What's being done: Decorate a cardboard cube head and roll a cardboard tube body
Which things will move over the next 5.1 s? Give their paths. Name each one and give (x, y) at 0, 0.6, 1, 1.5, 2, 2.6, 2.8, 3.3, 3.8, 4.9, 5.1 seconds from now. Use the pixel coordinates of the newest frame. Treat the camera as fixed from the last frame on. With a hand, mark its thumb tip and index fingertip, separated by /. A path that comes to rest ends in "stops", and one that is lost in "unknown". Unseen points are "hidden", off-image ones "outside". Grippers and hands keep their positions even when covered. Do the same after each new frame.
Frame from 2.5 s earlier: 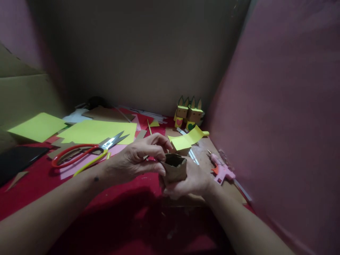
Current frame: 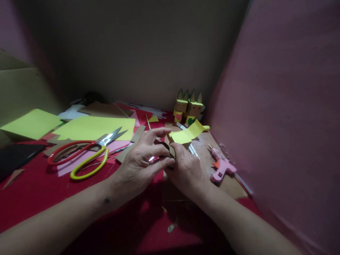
brown cardboard tube: (168, 154) (168, 153) (169, 153) (168, 156) (168, 156) (166, 157) (166, 158) (166, 160) (166, 157) (162, 158) (162, 161)
left hand: (173, 157)/(172, 165) (174, 154)/(169, 164) (174, 151)/(170, 162) (174, 157)/(170, 168) (173, 156)/(171, 162) (174, 157)/(174, 162) (175, 158)/(173, 163) (173, 155)/(166, 168) (172, 157)/(166, 168) (165, 151)/(162, 157) (162, 155)/(163, 157)
right hand: (167, 157)/(168, 150) (170, 153)/(170, 147) (169, 153)/(170, 150) (161, 162)/(164, 154) (157, 166)/(165, 161) (152, 170)/(160, 167) (154, 168)/(157, 169) (151, 167)/(157, 175) (157, 162)/(160, 162) (152, 169)/(155, 163) (156, 164)/(155, 166)

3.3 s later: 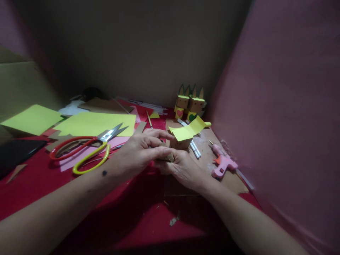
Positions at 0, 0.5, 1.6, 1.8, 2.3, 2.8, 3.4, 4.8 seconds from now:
left hand: (175, 150)/(168, 163) (174, 153)/(168, 163) (166, 146)/(164, 153) (164, 150)/(165, 152) (165, 156)/(165, 160) (163, 158)/(166, 160) (166, 150)/(162, 154) (164, 173)/(168, 170)
right hand: (153, 162)/(159, 171) (158, 157)/(161, 157) (154, 164)/(156, 158) (158, 159)/(156, 161) (159, 170)/(157, 155) (163, 164)/(160, 157) (154, 173)/(153, 149) (151, 184)/(150, 152)

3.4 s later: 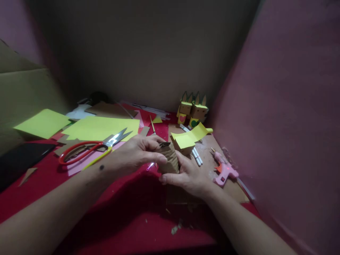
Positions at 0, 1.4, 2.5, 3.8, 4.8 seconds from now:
left hand: (170, 160)/(167, 163) (168, 182)/(172, 179) (169, 171)/(167, 172) (170, 166)/(172, 168) (169, 160)/(164, 166)
right hand: (158, 181)/(158, 157) (155, 191)/(154, 159) (159, 185)/(161, 158) (157, 178)/(162, 158) (155, 178)/(162, 156)

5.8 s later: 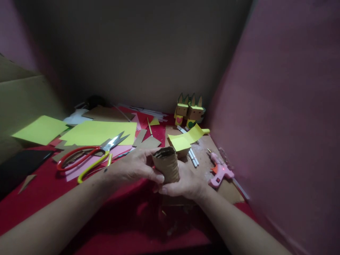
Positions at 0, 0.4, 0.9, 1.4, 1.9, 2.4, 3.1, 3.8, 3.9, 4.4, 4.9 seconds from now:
brown cardboard tube: (167, 165) (158, 155) (160, 154) (170, 163) (170, 167) (171, 167) (165, 152) (166, 155) (169, 157) (164, 151) (149, 137)
cardboard cube with yellow top: (181, 147) (181, 147) (178, 148) (183, 150) (175, 154) (177, 153) (196, 136) (177, 153) stops
left hand: (164, 185)/(175, 161) (158, 173)/(167, 149) (166, 169)/(164, 155) (178, 179)/(172, 159) (181, 180)/(179, 154) (182, 179)/(180, 155) (173, 165)/(164, 155) (171, 165)/(166, 154) (172, 167)/(169, 156) (170, 164)/(165, 149) (158, 146)/(151, 140)
right hand: (155, 197)/(155, 177) (168, 175)/(165, 155) (174, 153)/(182, 136) (188, 158)/(190, 132) (176, 164)/(181, 138) (171, 163)/(183, 140) (187, 142)/(201, 129) (157, 177)/(165, 139) (155, 175)/(162, 146) (176, 144)/(178, 129) (201, 116)/(204, 114)

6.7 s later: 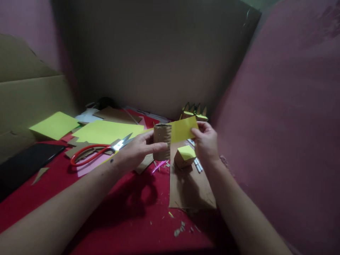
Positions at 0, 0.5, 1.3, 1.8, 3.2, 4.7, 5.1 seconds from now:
brown cardboard tube: (162, 142) (163, 162) (164, 163) (165, 161) (167, 158) stops
yellow paper strip: (184, 129) (192, 136) (202, 145) stops
small yellow paper roll: (209, 138) (209, 138) (209, 124) (209, 113) (166, 169) (173, 169) (171, 170)
left hand: (169, 146)/(171, 139) (165, 178)/(168, 165) (162, 174)/(164, 163) (162, 172)/(164, 165) (162, 165)/(166, 170) (167, 176)/(171, 177) (166, 178)/(166, 186)

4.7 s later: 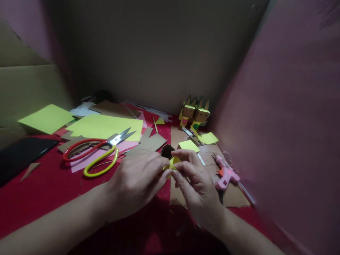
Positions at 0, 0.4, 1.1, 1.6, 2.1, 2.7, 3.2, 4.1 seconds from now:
small yellow paper roll: (173, 164) (172, 165) (173, 166) (173, 166) (174, 168) (170, 167) (172, 172) (176, 176)
left hand: (167, 172)/(171, 172) (165, 174)/(166, 183) (167, 173)/(170, 174) (164, 174)/(164, 185) (162, 168)/(164, 176) (168, 171)/(169, 171) (164, 168)/(165, 175) (166, 173)/(166, 180)
right hand: (173, 171)/(168, 179) (171, 174)/(166, 184) (174, 174)/(167, 179) (175, 179)/(165, 180) (177, 180)/(166, 179) (176, 168)/(172, 179) (170, 172)/(173, 172) (174, 173)/(169, 168)

